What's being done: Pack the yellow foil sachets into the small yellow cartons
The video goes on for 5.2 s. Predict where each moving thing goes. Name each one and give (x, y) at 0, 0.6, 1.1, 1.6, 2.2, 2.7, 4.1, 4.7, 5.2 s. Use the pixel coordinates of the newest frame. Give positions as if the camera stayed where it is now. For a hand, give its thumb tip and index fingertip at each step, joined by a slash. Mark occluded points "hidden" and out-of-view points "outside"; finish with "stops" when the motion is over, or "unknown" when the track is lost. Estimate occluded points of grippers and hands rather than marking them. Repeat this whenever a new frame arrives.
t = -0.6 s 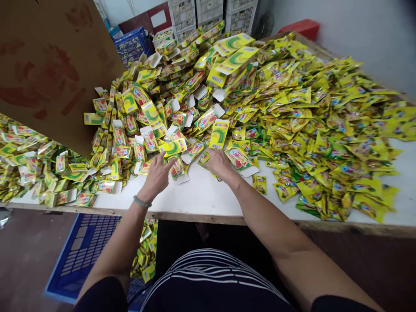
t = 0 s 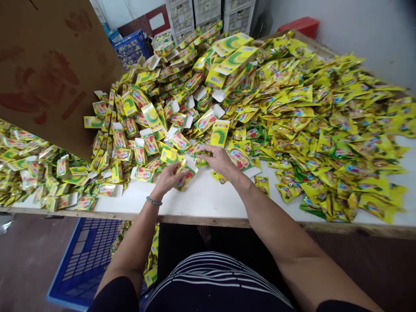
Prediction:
small yellow carton: (183, 176) (188, 179) (191, 180) (191, 179) (192, 181) (192, 180) (195, 185) (193, 183) (191, 181)
yellow foil sachet: hidden hidden hidden hidden (213, 159) (206, 160) (202, 168) (199, 166) (196, 165)
right hand: (197, 157)/(195, 155) (198, 161)/(193, 158) (196, 164)/(194, 158) (198, 157)/(197, 152) (211, 160)/(213, 162) (204, 161)/(202, 159) (204, 173)/(196, 163) (199, 167)/(200, 152) (197, 163)/(205, 151)

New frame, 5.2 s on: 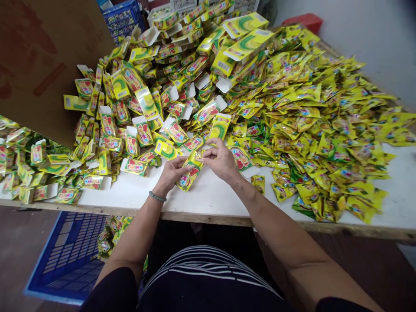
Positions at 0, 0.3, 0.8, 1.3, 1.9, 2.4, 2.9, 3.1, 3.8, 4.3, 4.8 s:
left hand: (194, 169)/(193, 159) (193, 172)/(193, 161) (193, 172)/(191, 161) (193, 172)/(192, 162) (193, 167)/(188, 154) (186, 157)/(181, 154) (188, 160)/(182, 153) (186, 159)/(181, 155) (189, 164)/(189, 156) (183, 158)/(182, 151) (178, 161)/(175, 154)
right hand: (196, 159)/(204, 146) (195, 162)/(202, 150) (195, 163)/(200, 152) (198, 168)/(198, 154) (192, 165)/(189, 155) (189, 160)/(192, 158) (193, 160)/(190, 156) (191, 160)/(188, 161) (196, 164)/(192, 163) (187, 167)/(184, 156) (187, 168)/(181, 157)

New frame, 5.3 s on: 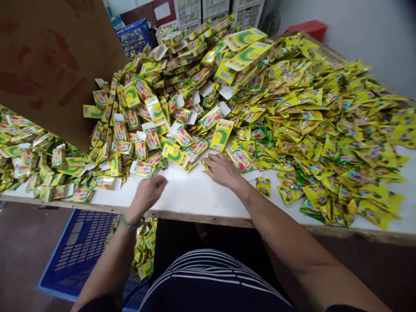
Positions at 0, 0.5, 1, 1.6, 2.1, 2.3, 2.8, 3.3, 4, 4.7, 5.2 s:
small yellow carton: (175, 153) (175, 153) (175, 153) (175, 153) (175, 153) (175, 153) (175, 153) (175, 153) (175, 153) (183, 152) (199, 173)
yellow foil sachet: (206, 163) (208, 161) (193, 166) (204, 161) (204, 163) (204, 161) (202, 161) (210, 161) (205, 161) (212, 152) (207, 160)
left hand: (164, 184)/(166, 185) (162, 168)/(160, 163) (185, 173)/(185, 164) (200, 164)/(196, 162) (197, 165)/(197, 164) (204, 162)/(202, 160) (202, 160)/(196, 157) (197, 160)/(191, 160) (199, 162)/(193, 158) (186, 160)/(182, 155) (202, 173)/(199, 168)
right hand: (205, 169)/(204, 160) (213, 165)/(204, 163) (197, 166)/(191, 159) (205, 154)/(206, 160) (200, 163)/(206, 162) (201, 157)/(205, 159) (205, 154)/(206, 159) (205, 160)/(211, 160) (198, 164)/(201, 164) (207, 154)/(206, 150) (207, 163)/(202, 160)

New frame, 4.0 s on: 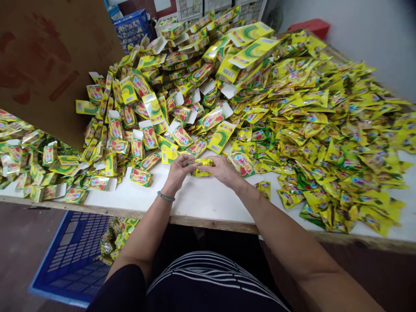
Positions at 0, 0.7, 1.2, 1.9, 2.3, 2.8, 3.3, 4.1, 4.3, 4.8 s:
small yellow carton: (172, 155) (177, 154) (192, 179) (193, 180) (191, 180) (188, 173) (191, 172) (191, 174) (188, 175) (185, 176)
yellow foil sachet: (204, 163) (210, 154) (206, 162) (199, 163) (194, 166) hidden hidden hidden hidden hidden
left hand: (198, 164)/(192, 159) (184, 161)/(180, 156) (200, 176)/(197, 170) (202, 175)/(199, 169) (200, 174)/(198, 167) (191, 160)/(184, 154) (193, 162)/(188, 155) (191, 162)/(188, 157) (190, 161)/(187, 157) (184, 165)/(180, 160)
right hand: (197, 166)/(200, 165) (206, 156)/(205, 151) (206, 165)/(201, 161) (202, 163)/(198, 157) (197, 161)/(196, 166) (193, 163)/(194, 161) (196, 164)/(192, 153) (198, 165)/(193, 164) (197, 168)/(189, 164) (199, 161)/(192, 159)

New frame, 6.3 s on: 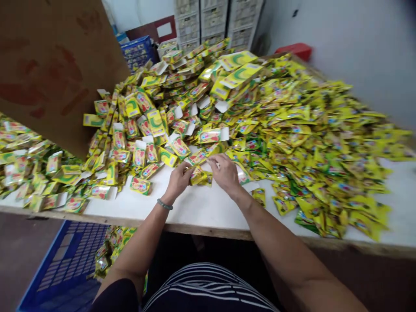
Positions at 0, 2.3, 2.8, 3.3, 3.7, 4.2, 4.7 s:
small yellow carton: (242, 173) (242, 173) (235, 178) (228, 182) (218, 182) (201, 171) (201, 177)
yellow foil sachet: hidden (209, 161) (211, 168) (238, 161) (236, 153) (232, 160) (222, 161)
left hand: (197, 168)/(193, 170) (202, 169)/(196, 169) (209, 172)/(201, 169) (221, 182)/(213, 169) (223, 191)/(217, 173) (209, 178)/(205, 160) (210, 172)/(209, 169)
right hand: (212, 161)/(209, 160) (207, 167)/(214, 168) (206, 169)/(209, 171) (235, 152)/(240, 156) (232, 149)/(237, 152) (229, 155)/(233, 158) (219, 158)/(220, 157)

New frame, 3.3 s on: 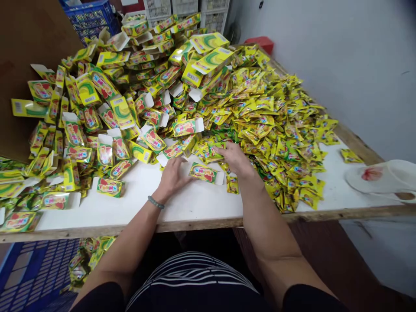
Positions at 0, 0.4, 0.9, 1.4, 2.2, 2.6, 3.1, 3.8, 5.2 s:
small yellow carton: (204, 173) (196, 174) (178, 165) (179, 171) (179, 176) (177, 171) (173, 167) (175, 175) (173, 175)
yellow foil sachet: (211, 153) (209, 146) (206, 153) (196, 155) (182, 163) hidden hidden hidden hidden
left hand: (197, 176)/(189, 164) (199, 184)/(193, 166) (185, 173)/(180, 155) (185, 168)/(184, 164) (186, 169)/(182, 161) (178, 162)/(171, 152) (174, 159)/(164, 151) (178, 163)/(169, 157) (171, 162)/(171, 155)
right hand: (209, 144)/(213, 148) (206, 142)/(210, 144) (203, 148)/(207, 151) (193, 152)/(194, 151) (187, 158)/(186, 161) (182, 157)/(182, 154) (178, 160)/(176, 153) (179, 161)/(177, 164) (188, 154)/(178, 146)

